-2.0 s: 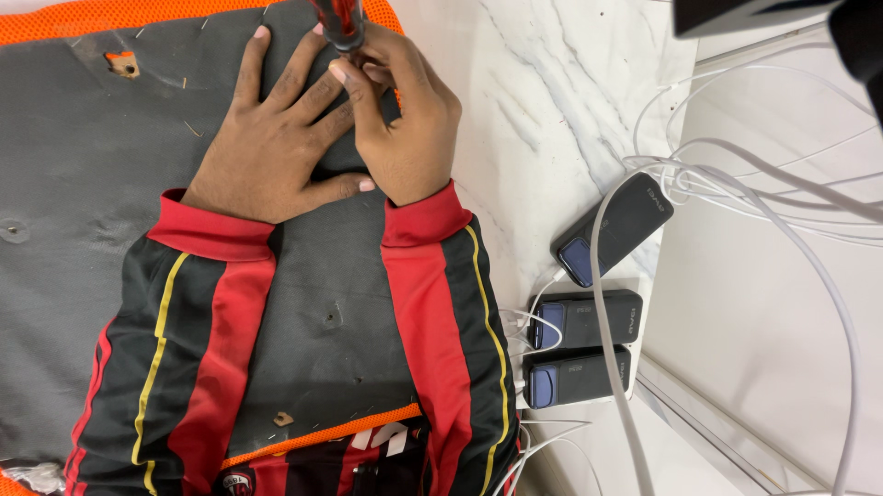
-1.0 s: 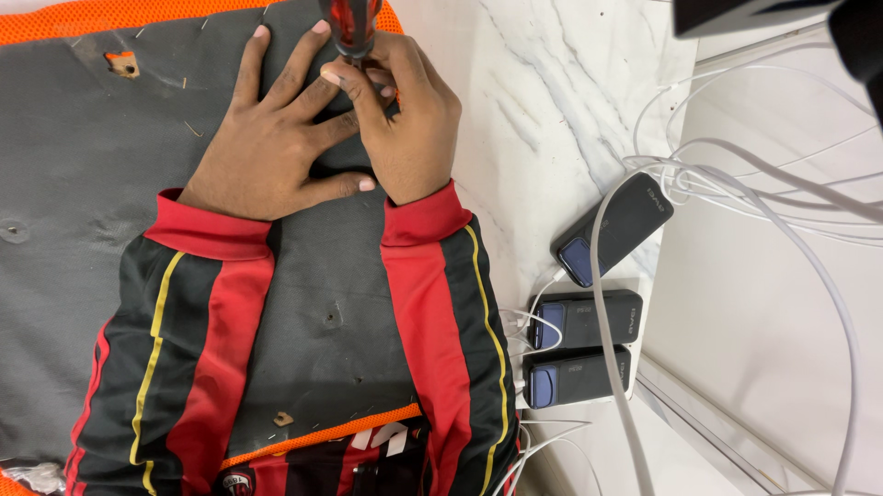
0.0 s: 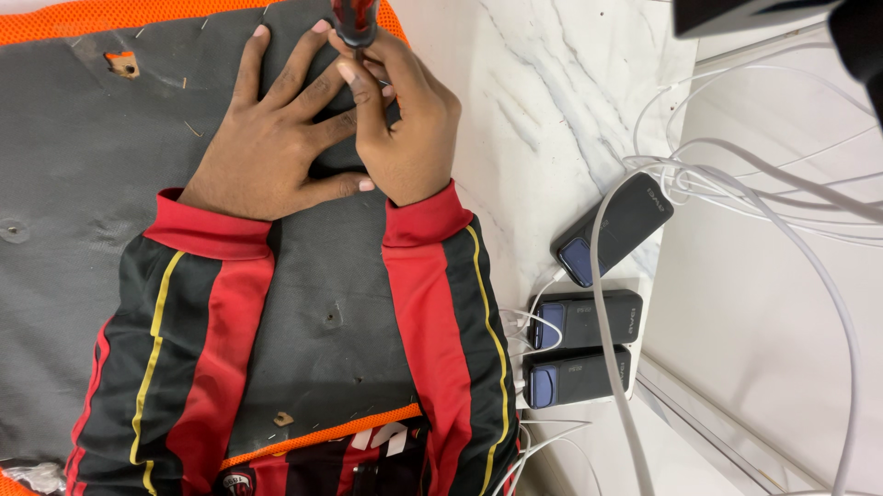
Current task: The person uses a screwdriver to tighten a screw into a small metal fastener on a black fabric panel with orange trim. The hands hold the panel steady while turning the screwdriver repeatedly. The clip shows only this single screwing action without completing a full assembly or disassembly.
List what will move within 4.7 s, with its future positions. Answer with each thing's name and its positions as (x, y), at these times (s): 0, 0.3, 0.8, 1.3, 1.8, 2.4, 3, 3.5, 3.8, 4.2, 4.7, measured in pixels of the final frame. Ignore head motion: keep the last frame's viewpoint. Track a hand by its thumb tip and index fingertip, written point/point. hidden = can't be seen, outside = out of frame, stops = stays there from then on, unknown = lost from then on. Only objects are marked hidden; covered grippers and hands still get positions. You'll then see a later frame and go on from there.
red and black screwdriver: (356, 23) (347, 29) (344, 30) (364, 23) (353, 25) (345, 28) (302, 34) (348, 28) (354, 17) (338, 29) (361, 29)
right hand: (349, 62)/(349, 37) (345, 59)/(357, 38) (342, 66)/(351, 42) (350, 62)/(356, 37) (352, 63)/(354, 41) (350, 59)/(356, 36) (332, 69)/(357, 50) (348, 62)/(349, 42) stops

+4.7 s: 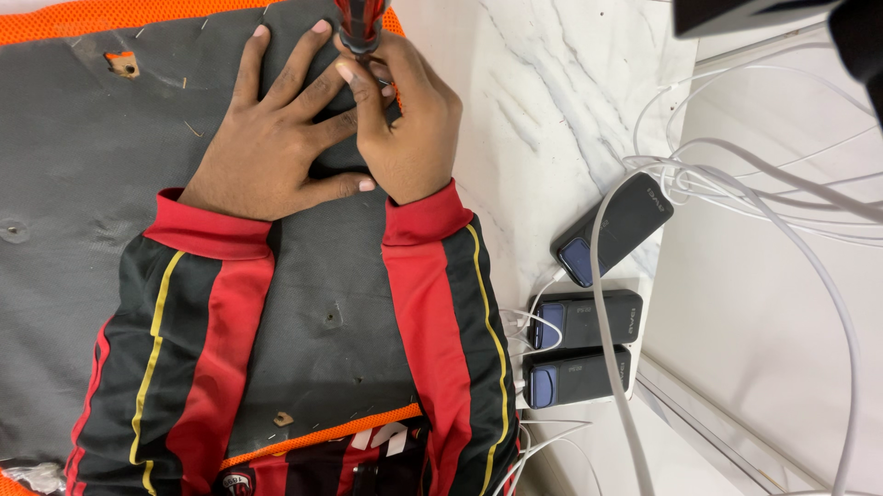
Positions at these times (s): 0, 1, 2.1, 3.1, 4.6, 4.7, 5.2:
red and black screwdriver: (362, 29) (345, 33) (344, 32) (366, 28) (419, 12) (423, 12) (375, 28)
left hand: (374, 189)/(368, 113) (373, 185)/(358, 101) (374, 187)/(357, 96) (377, 188)/(366, 87) (329, 114)/(324, 58) (329, 113)/(332, 58) (338, 113)/(346, 83)
right hand: (349, 62)/(352, 40) (339, 62)/(359, 56) (353, 54)/(355, 49) (361, 54)/(362, 43) (375, 45)/(391, 32) (375, 43)/(388, 34) (344, 59)/(366, 45)

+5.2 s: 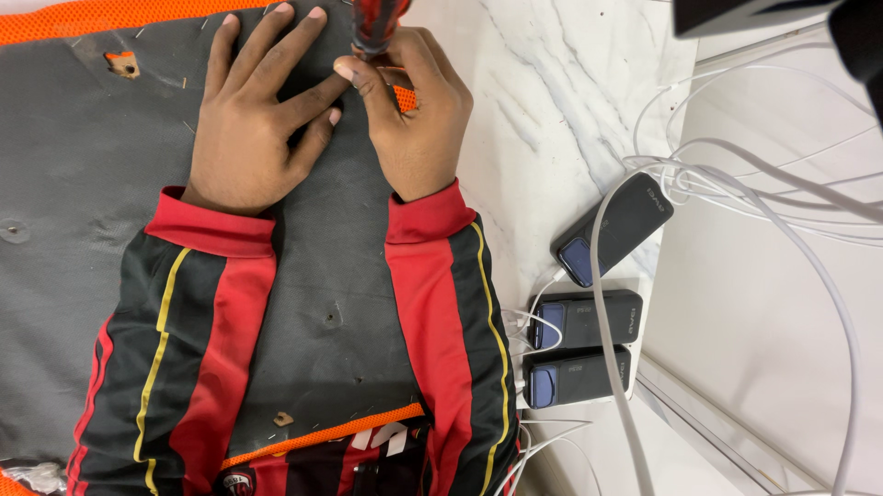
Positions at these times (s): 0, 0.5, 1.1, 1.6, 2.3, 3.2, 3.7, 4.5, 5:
red and black screwdriver: (374, 28) (344, 35) (375, 25) (357, 32) (372, 29) (366, 31) (344, 27) (382, 21) (360, 23)

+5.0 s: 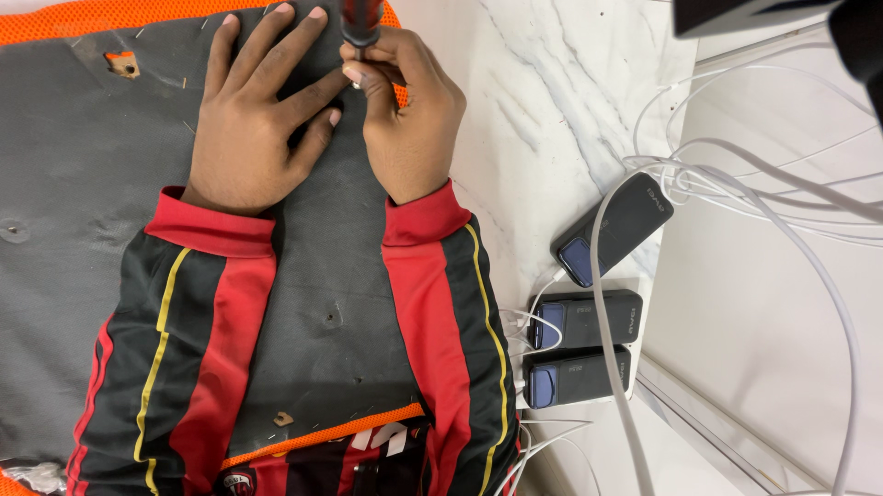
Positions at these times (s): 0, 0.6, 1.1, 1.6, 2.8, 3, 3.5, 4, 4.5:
right hand: (359, 57)/(363, 40) (355, 60)/(369, 29) (343, 64)/(360, 44) (332, 62)/(350, 49) (339, 58)/(345, 33) (351, 59)/(354, 42) (345, 53)/(366, 27) (337, 55)/(355, 40) (336, 61)/(348, 34)

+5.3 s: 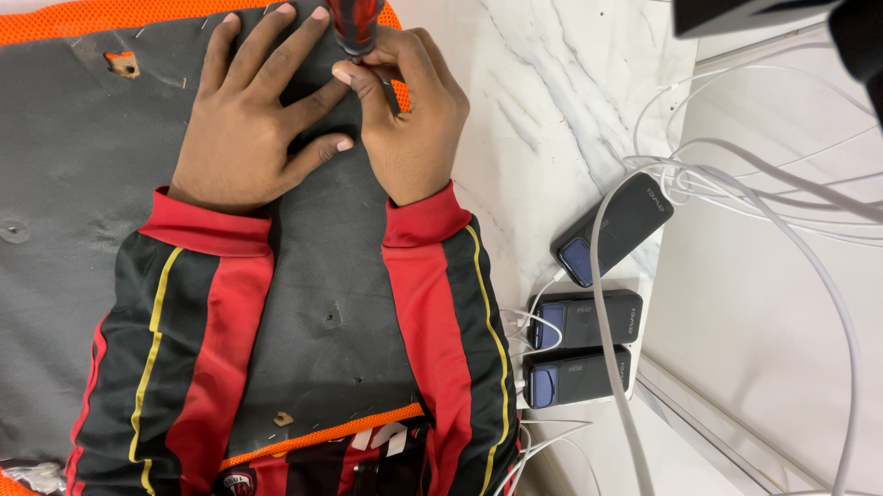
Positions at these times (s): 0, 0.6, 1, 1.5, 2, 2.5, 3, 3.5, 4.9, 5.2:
red and black screwdriver: (355, 29) (353, 22) (316, 28) (294, 35) (378, 16) (353, 19) (360, 26) (371, 27) (330, 27) (324, 34)
right hand: (344, 60)/(362, 40) (336, 55)/(346, 39) (350, 59)/(340, 51) (332, 64)/(338, 51) (341, 54)/(347, 27) (354, 56)/(347, 42) (354, 60)/(352, 48) (335, 57)/(364, 53) (326, 66)/(331, 41) (332, 63)/(346, 40)

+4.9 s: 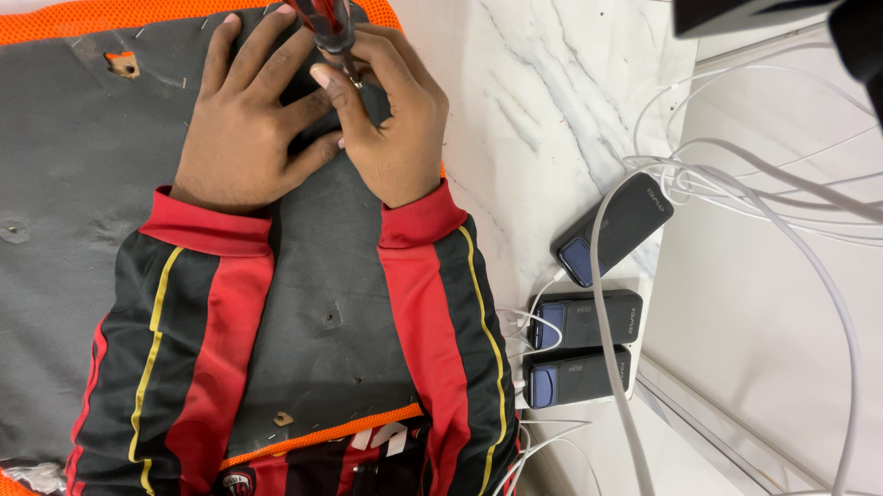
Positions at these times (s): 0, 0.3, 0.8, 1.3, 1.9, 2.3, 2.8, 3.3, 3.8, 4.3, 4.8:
red and black screwdriver: (330, 28) (324, 34) (364, 19) (381, 24) (353, 36) (339, 25) (349, 31) (353, 19) (338, 28) (366, 27) (331, 35)
right hand: (326, 67)/(331, 41) (332, 63)/(346, 40) (345, 58)/(342, 32) (364, 59)/(353, 42) (333, 70)/(368, 48) (349, 60)/(341, 46) (346, 60)/(356, 46) (334, 56)/(344, 41) (353, 60)/(338, 40) (344, 59)/(338, 35) (343, 61)/(343, 54)

